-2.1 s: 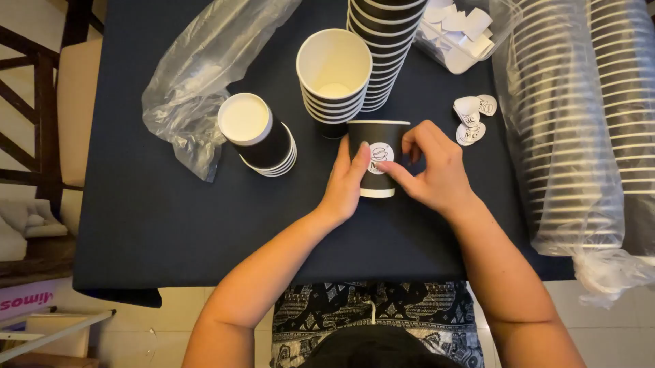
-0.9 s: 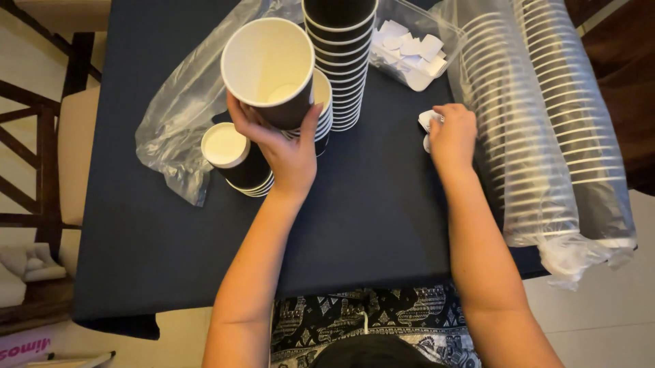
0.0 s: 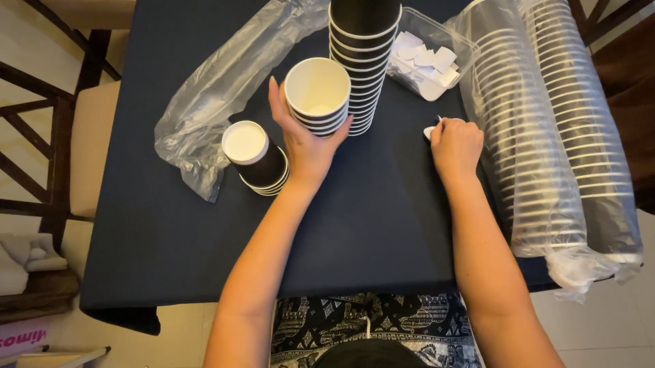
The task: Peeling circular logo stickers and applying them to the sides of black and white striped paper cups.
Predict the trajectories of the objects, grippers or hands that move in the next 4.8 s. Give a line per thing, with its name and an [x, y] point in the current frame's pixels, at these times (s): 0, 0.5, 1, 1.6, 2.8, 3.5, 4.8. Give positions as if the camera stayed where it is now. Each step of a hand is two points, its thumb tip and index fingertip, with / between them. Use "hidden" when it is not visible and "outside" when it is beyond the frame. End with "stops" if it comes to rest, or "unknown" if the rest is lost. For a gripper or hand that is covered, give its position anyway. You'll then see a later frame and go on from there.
black paper cup with logo sticker: [317, 90] [297, 78] stops
round white logo sticker: [438, 123] [401, 134] [362, 161] [364, 175] [357, 173] stops
round white logo sticker: hidden [404, 133] [383, 151] [378, 161] stops
left hand: [350, 118]/[267, 85] [374, 172]/[369, 159] [355, 165]/[358, 153] [358, 168]/[354, 164] [366, 176]/[361, 162] stops
right hand: [440, 125]/[444, 125] [410, 135]/[413, 136] [388, 150]/[393, 141] [375, 174]/[374, 168] [373, 174]/[368, 172] stops

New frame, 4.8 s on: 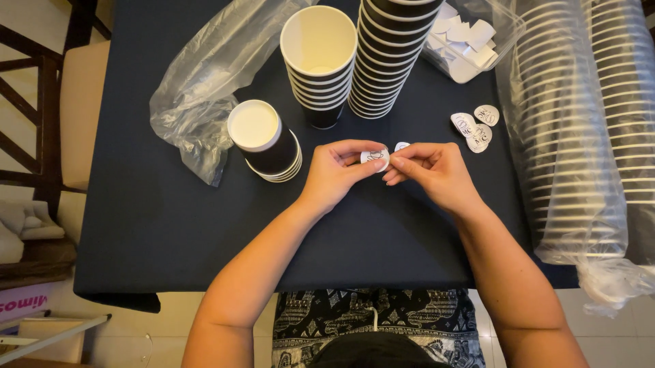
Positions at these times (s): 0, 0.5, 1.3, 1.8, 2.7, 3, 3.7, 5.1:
round white logo sticker: [376, 158] [375, 159] [374, 159] [377, 158] [375, 158] [374, 157] [387, 159] [374, 141]
left hand: [385, 165]/[382, 145] [385, 165]/[381, 145] [384, 166]/[381, 147] [387, 163]/[382, 146] [386, 161]/[381, 146] [385, 162]/[381, 148] [393, 162]/[391, 151] [374, 153]/[362, 133]
right hand: [394, 161]/[388, 161] [393, 160]/[387, 160] [392, 161]/[386, 159] [392, 158]/[387, 157] [392, 158]/[386, 158] [391, 159]/[386, 158] [389, 159]/[385, 158] [487, 70]/[480, 64]

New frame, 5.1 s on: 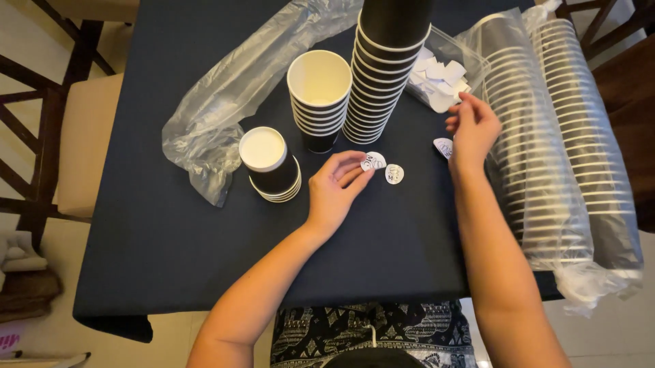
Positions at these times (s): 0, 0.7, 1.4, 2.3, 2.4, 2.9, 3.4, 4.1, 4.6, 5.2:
black paper cup with white rim: [268, 159] [268, 159] [270, 148] [364, 181] [381, 170] [393, 160] [360, 167] [377, 170] [386, 157] [368, 166]
short stack of upside-down black cups: [276, 183] [276, 183] [280, 170] [289, 168] [264, 158] [268, 162] stops
round white logo sticker: [372, 162] [392, 160] [365, 159] [402, 156] [430, 145] [453, 151] [403, 164] [418, 132] [441, 130] [416, 169]
left hand: [373, 172]/[362, 155] [379, 180]/[368, 165] [307, 176]/[258, 146] [299, 192]/[275, 144] [294, 181]/[248, 141] [358, 189]/[347, 153] [366, 169]/[356, 154] [365, 171]/[355, 147] [389, 193]/[361, 149] [372, 173]/[363, 148]
right hand: [466, 101]/[460, 96] [403, 156]/[399, 159] [370, 183]/[378, 160] [364, 214]/[417, 169] [380, 200]/[444, 156] [393, 189]/[459, 161] [357, 202]/[412, 169] [381, 179]/[427, 142] [411, 163]/[446, 144] [432, 155]/[427, 161]

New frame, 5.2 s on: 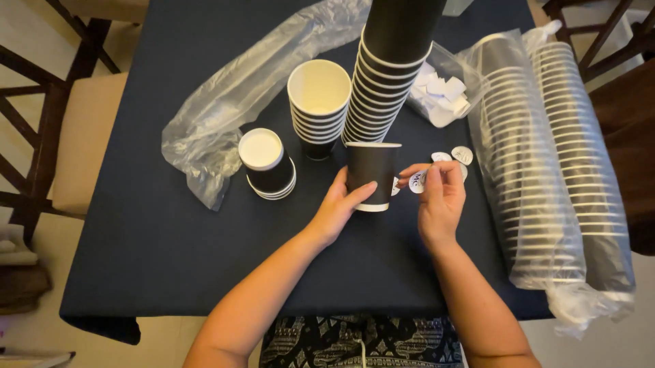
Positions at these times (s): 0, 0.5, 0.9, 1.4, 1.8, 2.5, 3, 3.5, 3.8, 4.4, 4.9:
black paper cup with white rim: [370, 176] [374, 176] [368, 180] [369, 179] [372, 179] [377, 179] [375, 181] [239, 55] [311, 55] [320, 78] [320, 78]
round white logo sticker: [419, 182] [388, 193] [392, 183] [381, 189] [382, 187] [386, 186] [378, 181] [304, 69] hidden hidden hidden
round white logo sticker: [395, 186] [395, 186] [395, 186] hidden hidden hidden hidden [390, 181] [389, 187] [371, 192] [359, 190]
left hand: [375, 184]/[366, 158] [374, 181]/[362, 158] [366, 179]/[356, 161] [365, 174]/[353, 157] [371, 178]/[355, 157] [382, 185]/[363, 156] [369, 181]/[361, 161] [311, 94]/[188, 73] [338, 98]/[264, 57] [377, 200]/[378, 191] [364, 191]/[365, 179]
right hand: [436, 169]/[430, 174] [393, 181]/[401, 186] [391, 181]/[402, 177] [379, 187]/[385, 174] [379, 185]/[386, 171] [386, 172]/[413, 140] [412, 166]/[429, 143] [379, 186]/[394, 176] [389, 185]/[388, 181] [369, 191]/[374, 182] [366, 191]/[366, 188]

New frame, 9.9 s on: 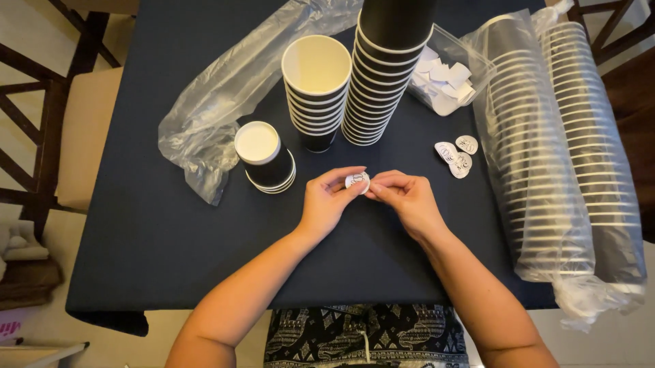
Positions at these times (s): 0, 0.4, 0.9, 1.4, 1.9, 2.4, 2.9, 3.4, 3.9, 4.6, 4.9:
round white logo sticker: [357, 182] [358, 183] [358, 183] [358, 183] [357, 180] [357, 181] [357, 182] [358, 182] [366, 187] [368, 174] [368, 175]
right hand: [369, 187]/[369, 187] [371, 186]/[370, 185] [370, 186]/[369, 186] [369, 187]/[369, 185] [372, 185]/[369, 185] [373, 186]/[369, 187] [373, 187]/[369, 186] [372, 187]/[371, 186] [370, 189]/[371, 186] [611, 84]/[611, 79] [467, 97]/[482, 77]

